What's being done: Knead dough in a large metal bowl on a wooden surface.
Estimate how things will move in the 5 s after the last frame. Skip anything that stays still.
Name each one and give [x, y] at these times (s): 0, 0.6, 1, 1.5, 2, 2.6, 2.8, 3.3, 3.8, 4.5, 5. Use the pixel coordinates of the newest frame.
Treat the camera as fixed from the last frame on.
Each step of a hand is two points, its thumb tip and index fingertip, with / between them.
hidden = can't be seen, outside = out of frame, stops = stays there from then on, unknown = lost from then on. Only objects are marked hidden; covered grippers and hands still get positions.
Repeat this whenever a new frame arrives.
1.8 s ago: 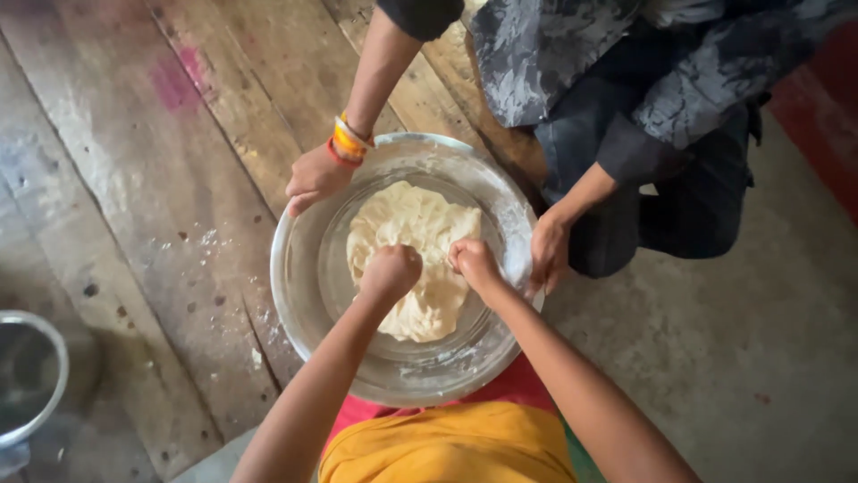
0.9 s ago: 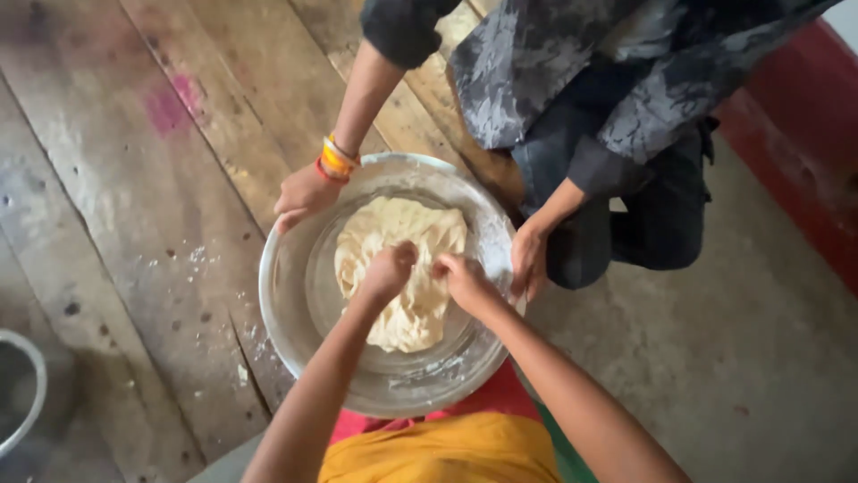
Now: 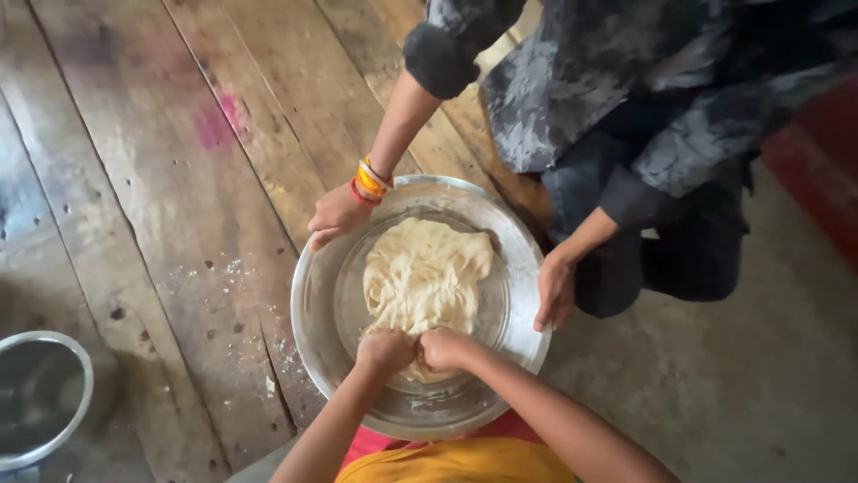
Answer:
left hand: [405, 352]/[400, 353] [318, 283]/[300, 291] [320, 288]/[299, 294] [326, 286]/[298, 293] [324, 288]/[292, 297] [430, 281]/[423, 289] [431, 278]/[421, 284] [420, 257]/[410, 261] [425, 236]/[414, 247] [439, 313]/[434, 318] [438, 306]/[434, 317]
right hand: [427, 355]/[429, 357] [389, 302]/[392, 304] [379, 304]/[380, 305] [398, 252]/[400, 254] [409, 277]/[410, 277] [419, 339]/[426, 337] [420, 333]/[425, 331] [451, 243]/[454, 251] [442, 244]/[444, 244] [444, 300]/[439, 306] [439, 306]/[435, 302]

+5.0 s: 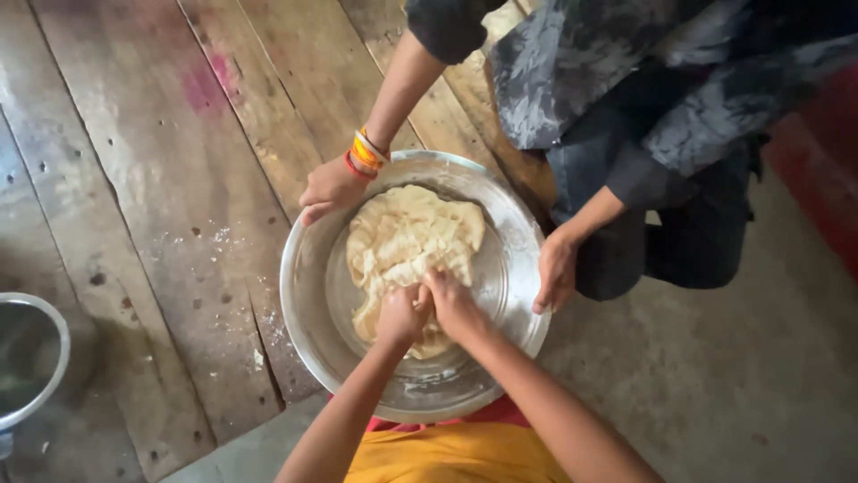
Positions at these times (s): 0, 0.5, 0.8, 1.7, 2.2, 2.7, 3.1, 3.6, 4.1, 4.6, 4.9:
pale lump of dough: [413, 266] [409, 268] [413, 265] [395, 279] [412, 330] [409, 307] [416, 303] [423, 296] [425, 276] [427, 271] [424, 300]
left hand: [430, 285]/[426, 296] [407, 313]/[397, 321] [404, 303]/[397, 311] [315, 307]/[283, 307] [361, 309]/[366, 271] [418, 258]/[404, 256] [408, 233]/[397, 237] [409, 281]/[402, 251] [427, 271]/[424, 260] [408, 219]/[400, 231] [409, 237]/[380, 218]
right hand: [432, 284]/[428, 281] [409, 329]/[412, 329] [401, 328]/[408, 327] [392, 247]/[406, 226] [452, 339]/[448, 323] [422, 262]/[425, 260] [417, 255]/[430, 262] [450, 306]/[454, 304] [440, 270]/[440, 262] [435, 223]/[445, 233] [437, 344]/[435, 330]

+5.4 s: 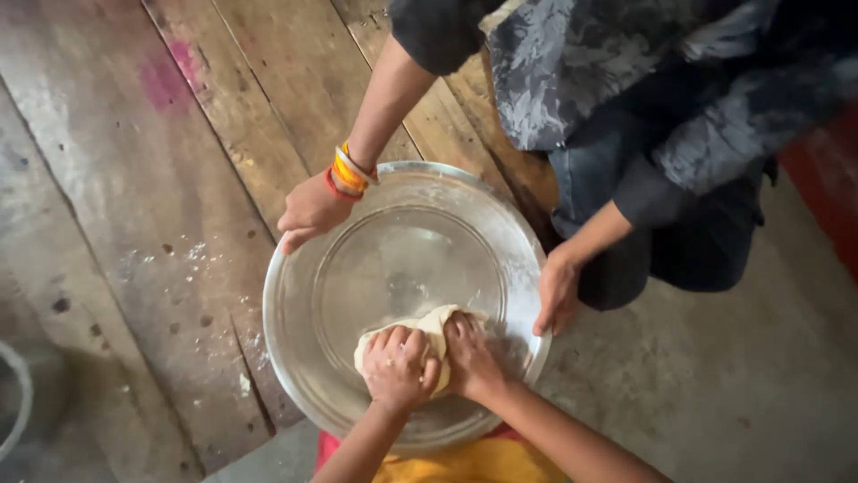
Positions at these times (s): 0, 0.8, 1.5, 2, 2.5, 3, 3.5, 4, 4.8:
pale lump of dough: [416, 349] [416, 323] [426, 381] [423, 312] [429, 376] [422, 347] [423, 319] [423, 336] [419, 279]
left hand: [433, 353]/[420, 339] [422, 307]/[413, 289] [423, 358]/[415, 333] [406, 244]/[400, 258] [429, 409]/[414, 364] [424, 334]/[421, 317] [424, 261]/[420, 244] [419, 387]/[437, 307] [434, 261]/[412, 242]
right hand: [440, 359]/[443, 320] [438, 322]/[433, 298] [425, 385]/[423, 336] [422, 250]/[440, 257] [456, 411]/[452, 362] [444, 341]/[441, 322] [440, 266]/[439, 256] [455, 395]/[442, 314] [429, 248]/[438, 232]

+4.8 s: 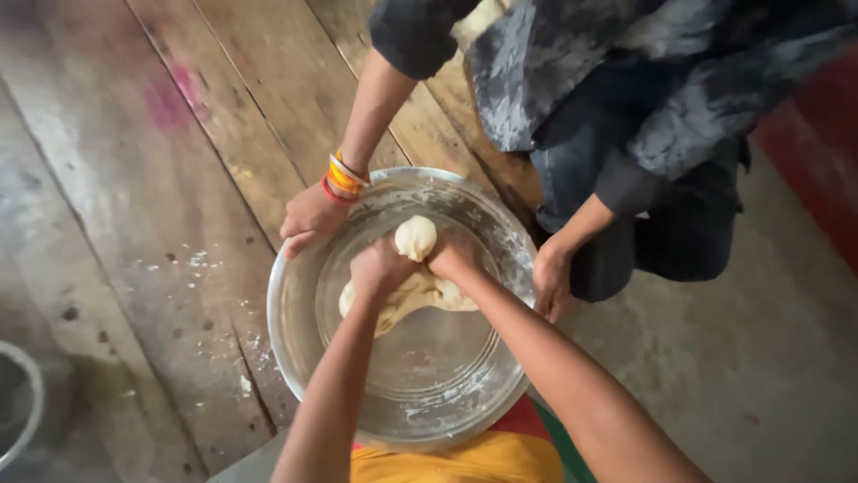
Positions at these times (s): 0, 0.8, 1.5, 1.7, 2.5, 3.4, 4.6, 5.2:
pale lump of dough: [413, 279] [410, 321] [405, 304] [405, 303] [399, 306] [414, 361] [400, 328] [403, 312]
left hand: [426, 259]/[405, 243] [395, 352]/[389, 297] [372, 243]/[375, 254] [373, 243]/[372, 250] [416, 281]/[406, 264] [412, 382]/[413, 359] [407, 275]/[405, 271] [379, 276]/[375, 278]
right hand: [423, 251]/[431, 235] [439, 324]/[429, 314] [394, 282]/[385, 275] [393, 290]/[387, 274] [427, 284]/[431, 269] [464, 393]/[457, 375] [427, 289]/[423, 280] [405, 293]/[406, 259]

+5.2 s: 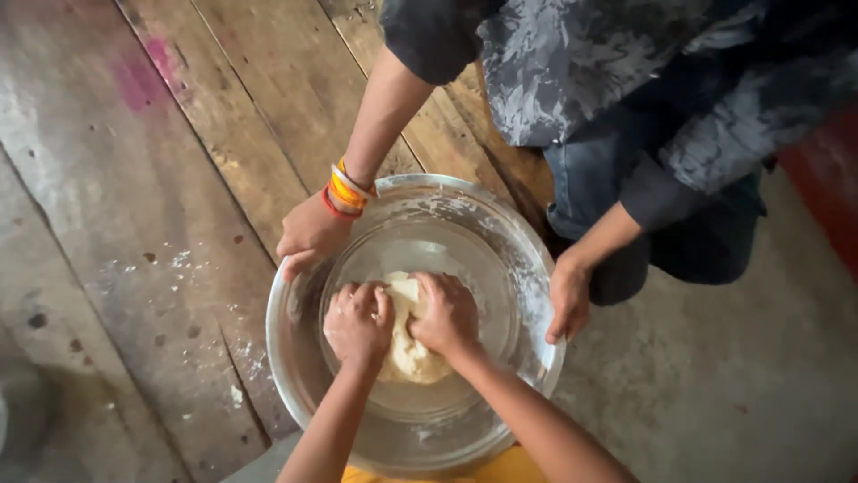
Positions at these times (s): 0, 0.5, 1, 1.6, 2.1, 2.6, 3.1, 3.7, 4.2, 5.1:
pale lump of dough: [406, 329] [400, 320] [417, 431] [418, 352] [426, 351] [415, 342] [418, 337] [413, 337] [412, 339] [420, 331]
left hand: [380, 290]/[376, 292] [371, 271]/[366, 279] [389, 423]/[383, 436] [402, 298]/[394, 316] [406, 338]/[395, 345] [429, 348]/[420, 355] [428, 337]/[421, 348] [434, 365]/[423, 365] [433, 365]/[421, 368] [423, 283]/[405, 282]
right hand: [408, 309]/[410, 272] [412, 291]/[414, 271] [469, 460]/[450, 454] [418, 293]/[422, 300] [474, 362]/[451, 358] [439, 332]/[440, 332] [448, 333]/[447, 332] [435, 336]/[438, 343] [435, 349]/[436, 352] [428, 274]/[426, 282]

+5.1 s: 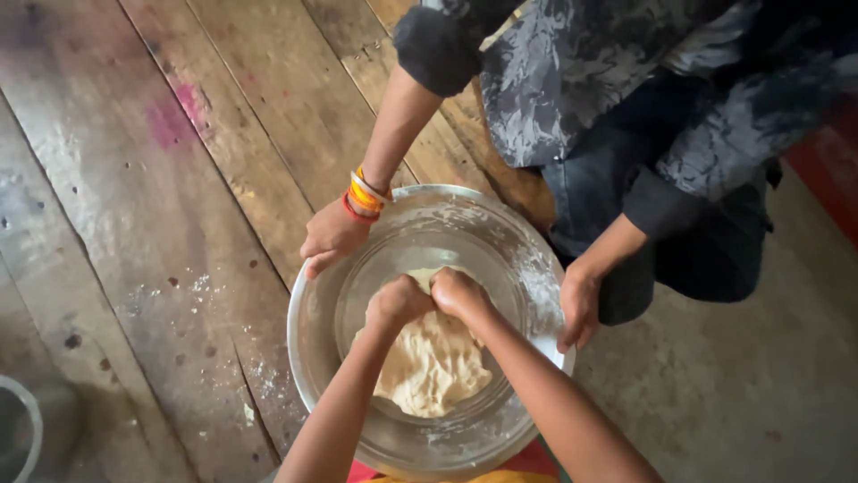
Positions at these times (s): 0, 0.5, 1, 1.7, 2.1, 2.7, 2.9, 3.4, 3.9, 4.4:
left hand: [431, 297]/[414, 297] [429, 304]/[421, 313] [406, 330]/[390, 340] [384, 326]/[386, 329] [433, 282]/[423, 289] [430, 250]/[430, 266] [435, 288]/[440, 293] [328, 331]/[289, 333] [312, 328]/[298, 341] [319, 321]/[306, 335]
right hand: [436, 288]/[434, 297] [440, 301]/[438, 302] [406, 311]/[406, 318] [423, 306]/[415, 311] [471, 289]/[463, 292] [447, 275]/[453, 277] [459, 292]/[459, 292] [381, 352]/[384, 356] [351, 324]/[359, 329] [349, 354]/[354, 356]

